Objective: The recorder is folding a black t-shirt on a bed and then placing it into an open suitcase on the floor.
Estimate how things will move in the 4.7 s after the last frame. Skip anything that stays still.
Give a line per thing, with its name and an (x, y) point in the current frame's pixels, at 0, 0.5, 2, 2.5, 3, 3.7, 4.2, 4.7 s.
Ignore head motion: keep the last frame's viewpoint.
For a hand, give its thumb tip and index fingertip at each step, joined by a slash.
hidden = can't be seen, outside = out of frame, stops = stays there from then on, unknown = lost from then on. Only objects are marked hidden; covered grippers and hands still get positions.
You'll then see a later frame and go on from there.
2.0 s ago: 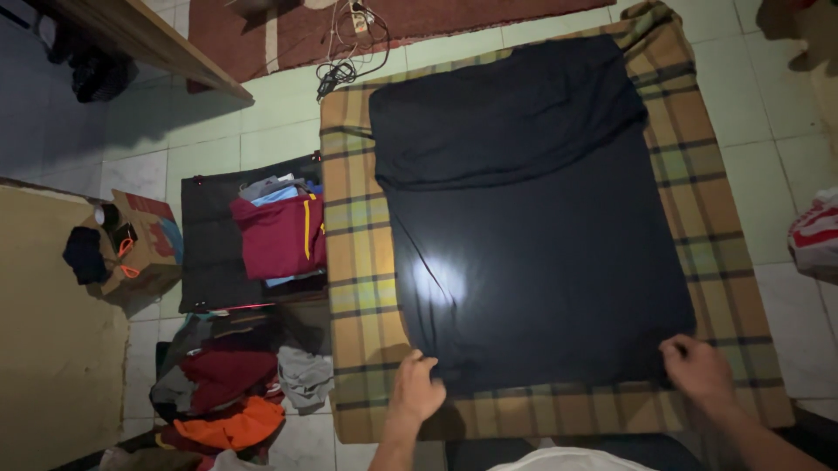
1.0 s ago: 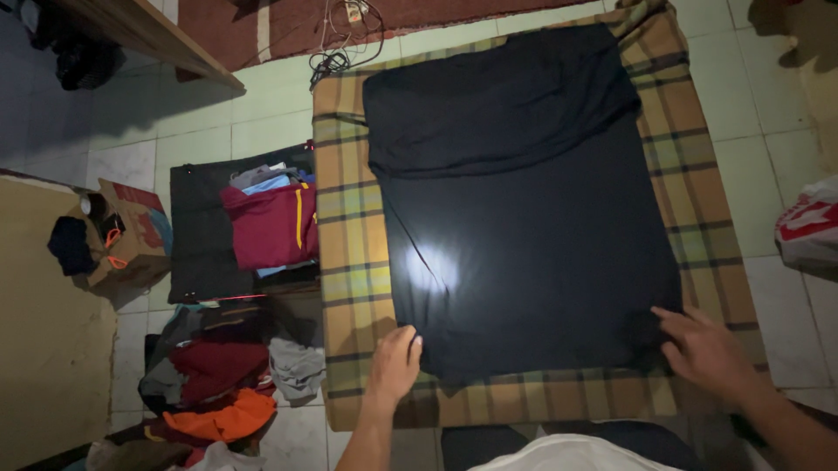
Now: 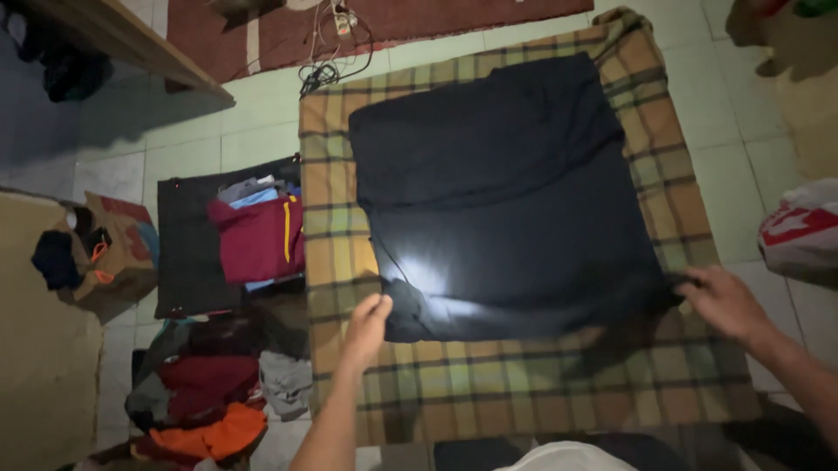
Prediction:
black t-shirt: (504, 209) (502, 194) (514, 243) (521, 269) (523, 269) (522, 265) stops
left hand: (388, 299)/(388, 311) (371, 251)/(380, 253) (378, 341)/(371, 347) (387, 367)/(382, 375) (391, 366)/(375, 355) (443, 319)/(440, 302) (421, 291)/(417, 291) (417, 288)/(413, 288)
right hand: (684, 290)/(683, 275) (670, 220)/(667, 216) (679, 337)/(683, 347) (682, 360)/(700, 377) (693, 355)/(716, 358) (566, 298)/(554, 281) (572, 279)/(572, 275) (570, 272)/(572, 267)

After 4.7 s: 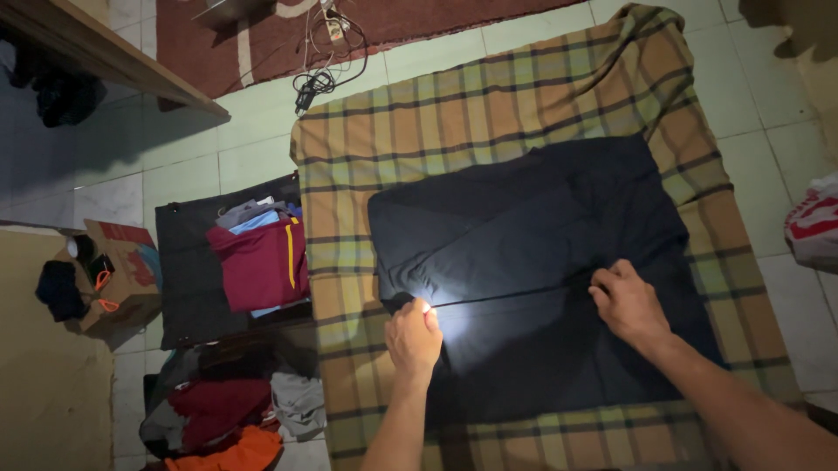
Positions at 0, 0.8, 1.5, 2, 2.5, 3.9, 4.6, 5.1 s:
black t-shirt: (537, 283) (543, 281) (537, 274) (541, 272) (537, 274) (533, 279) (546, 253) (543, 248)
left hand: (431, 312)/(427, 311) (471, 424)/(456, 389) (437, 424)/(442, 399) (446, 410)/(444, 393) (440, 418)/(444, 402) (422, 365)/(421, 369) (395, 231)/(389, 226) (393, 207)/(388, 207)
right hand: (594, 288)/(595, 282) (640, 405)/(623, 343) (673, 392)/(656, 360) (674, 393)/(658, 364) (675, 393)/(661, 359) (687, 348)/(668, 326) (673, 179)/(686, 171) (663, 158)/(674, 152)

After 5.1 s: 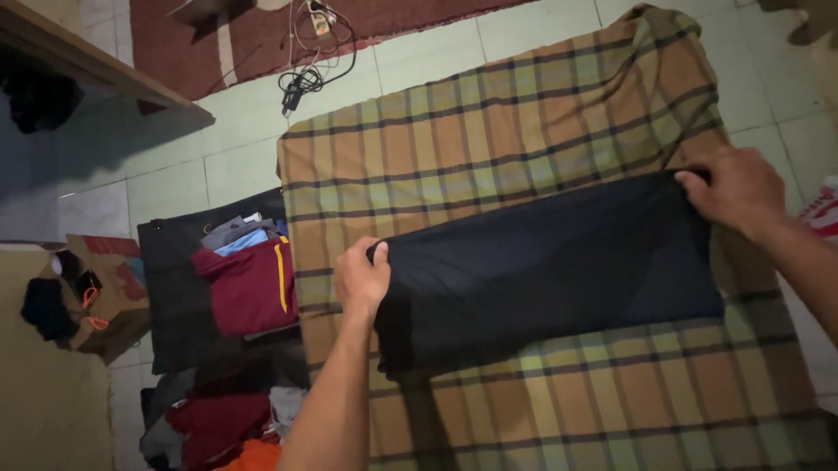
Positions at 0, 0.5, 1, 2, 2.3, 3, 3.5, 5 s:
black t-shirt: (547, 275) (537, 272) (537, 272) (537, 272) (537, 272) (556, 335) (540, 313) (530, 305)
left hand: (382, 243)/(376, 240) (497, 288)/(489, 250) (488, 309)/(465, 274) (456, 360)/(446, 323) (429, 367)/(429, 334) (406, 324)/(408, 314) (476, 379)/(469, 347) (451, 354)/(413, 330)
right hand: (679, 177)/(692, 169) (537, 279)/(537, 236) (514, 305)/(510, 262) (619, 322)/(587, 280) (642, 326)/(600, 284) (665, 256)/(653, 247) (573, 369)/(554, 317) (447, 326)/(452, 279)

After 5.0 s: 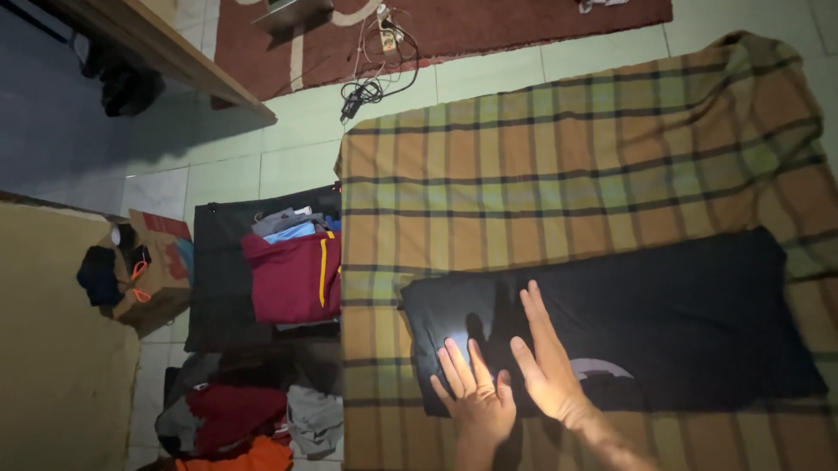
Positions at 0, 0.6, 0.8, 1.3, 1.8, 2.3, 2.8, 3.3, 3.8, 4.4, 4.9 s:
black t-shirt: (609, 330) (609, 330) (609, 330) (617, 331) (600, 345) (579, 352) (611, 302) (633, 172) (564, 283) (562, 289) (561, 303)
left hand: (505, 374)/(469, 342) (500, 377)/(452, 348) (512, 388)/(449, 383) (551, 387)/(545, 403) (514, 377)/(533, 371) (497, 379)/(513, 363) (485, 227)/(505, 237) (559, 253)/(554, 225) (561, 372)/(517, 336) (542, 344)/(530, 325) (568, 408)/(548, 378)
right hand: (514, 340)/(524, 292) (519, 341)/(523, 297) (519, 337)/(522, 294) (545, 291)/(542, 242) (566, 319)/(572, 291) (576, 303)/(586, 274) (645, 219)/(647, 210) (742, 225)/(727, 226) (644, 378)/(637, 337) (655, 318)/(637, 297) (647, 388)/(634, 353)

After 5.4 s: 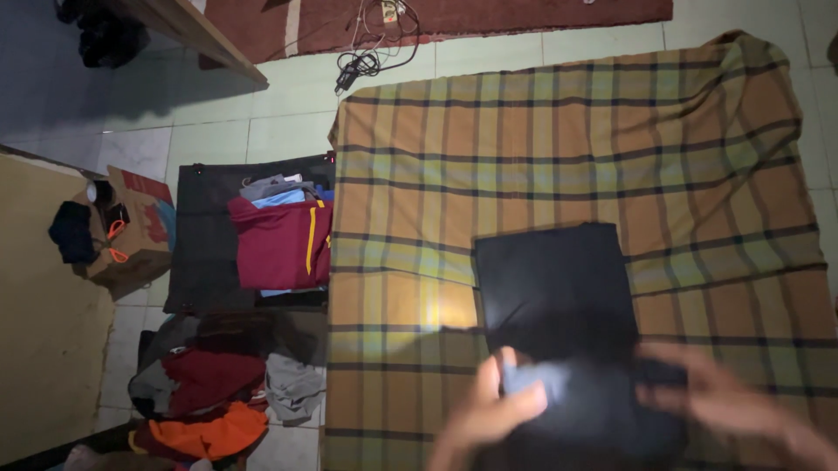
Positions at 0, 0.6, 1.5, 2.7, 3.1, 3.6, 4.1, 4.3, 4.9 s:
black t-shirt: (566, 340) (560, 301) (560, 296) (537, 312) (533, 340) stops
left hand: (539, 397)/(529, 374) (498, 258)/(471, 231) (504, 328)/(494, 333) (492, 348)/(467, 336) (482, 386)/(449, 362) (537, 374)/(527, 331) (541, 363)/(532, 319) (533, 335)/(520, 292) (444, 365)/(419, 334)
right hand: (635, 391)/(635, 355) (618, 237)/(651, 204) (624, 311)/(631, 313) (585, 338)/(591, 336) (586, 386)/(605, 398) (549, 372)/(550, 328) (546, 358)/(556, 316) (545, 327)/(551, 286) (557, 296)/(579, 257)

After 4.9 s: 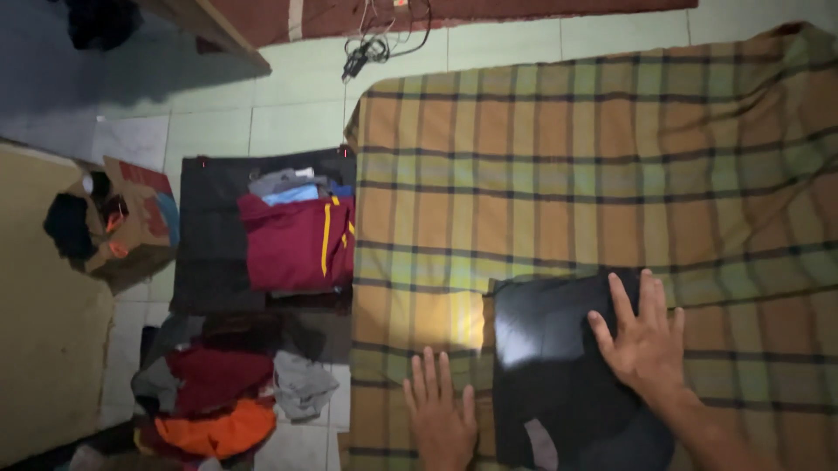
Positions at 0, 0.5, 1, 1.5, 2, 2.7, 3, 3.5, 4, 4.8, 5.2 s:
black t-shirt: (579, 369) (579, 369) (579, 369) (559, 351) (560, 357) (556, 383) (554, 388) (557, 387) (563, 383) (567, 390) (536, 389)
left hand: (467, 386)/(439, 352) (444, 429)/(418, 393) (494, 405)/(468, 361) (512, 400)/(469, 346) (512, 391)/(490, 339) outside/(496, 378) outside/(496, 383) (533, 452)/(498, 389) (522, 443)/(496, 394) (527, 447)/(502, 400) (480, 409)/(458, 367)
right hand: (592, 315)/(616, 273) (569, 344)/(574, 298) (579, 380)/(605, 328) (588, 402)/(612, 342) (619, 393)/(633, 355) (588, 402)/(624, 359) (588, 407)/(623, 366) (594, 413)/(620, 365) (590, 405)/(615, 360) (593, 405)/(614, 360) (574, 390)/(591, 361)

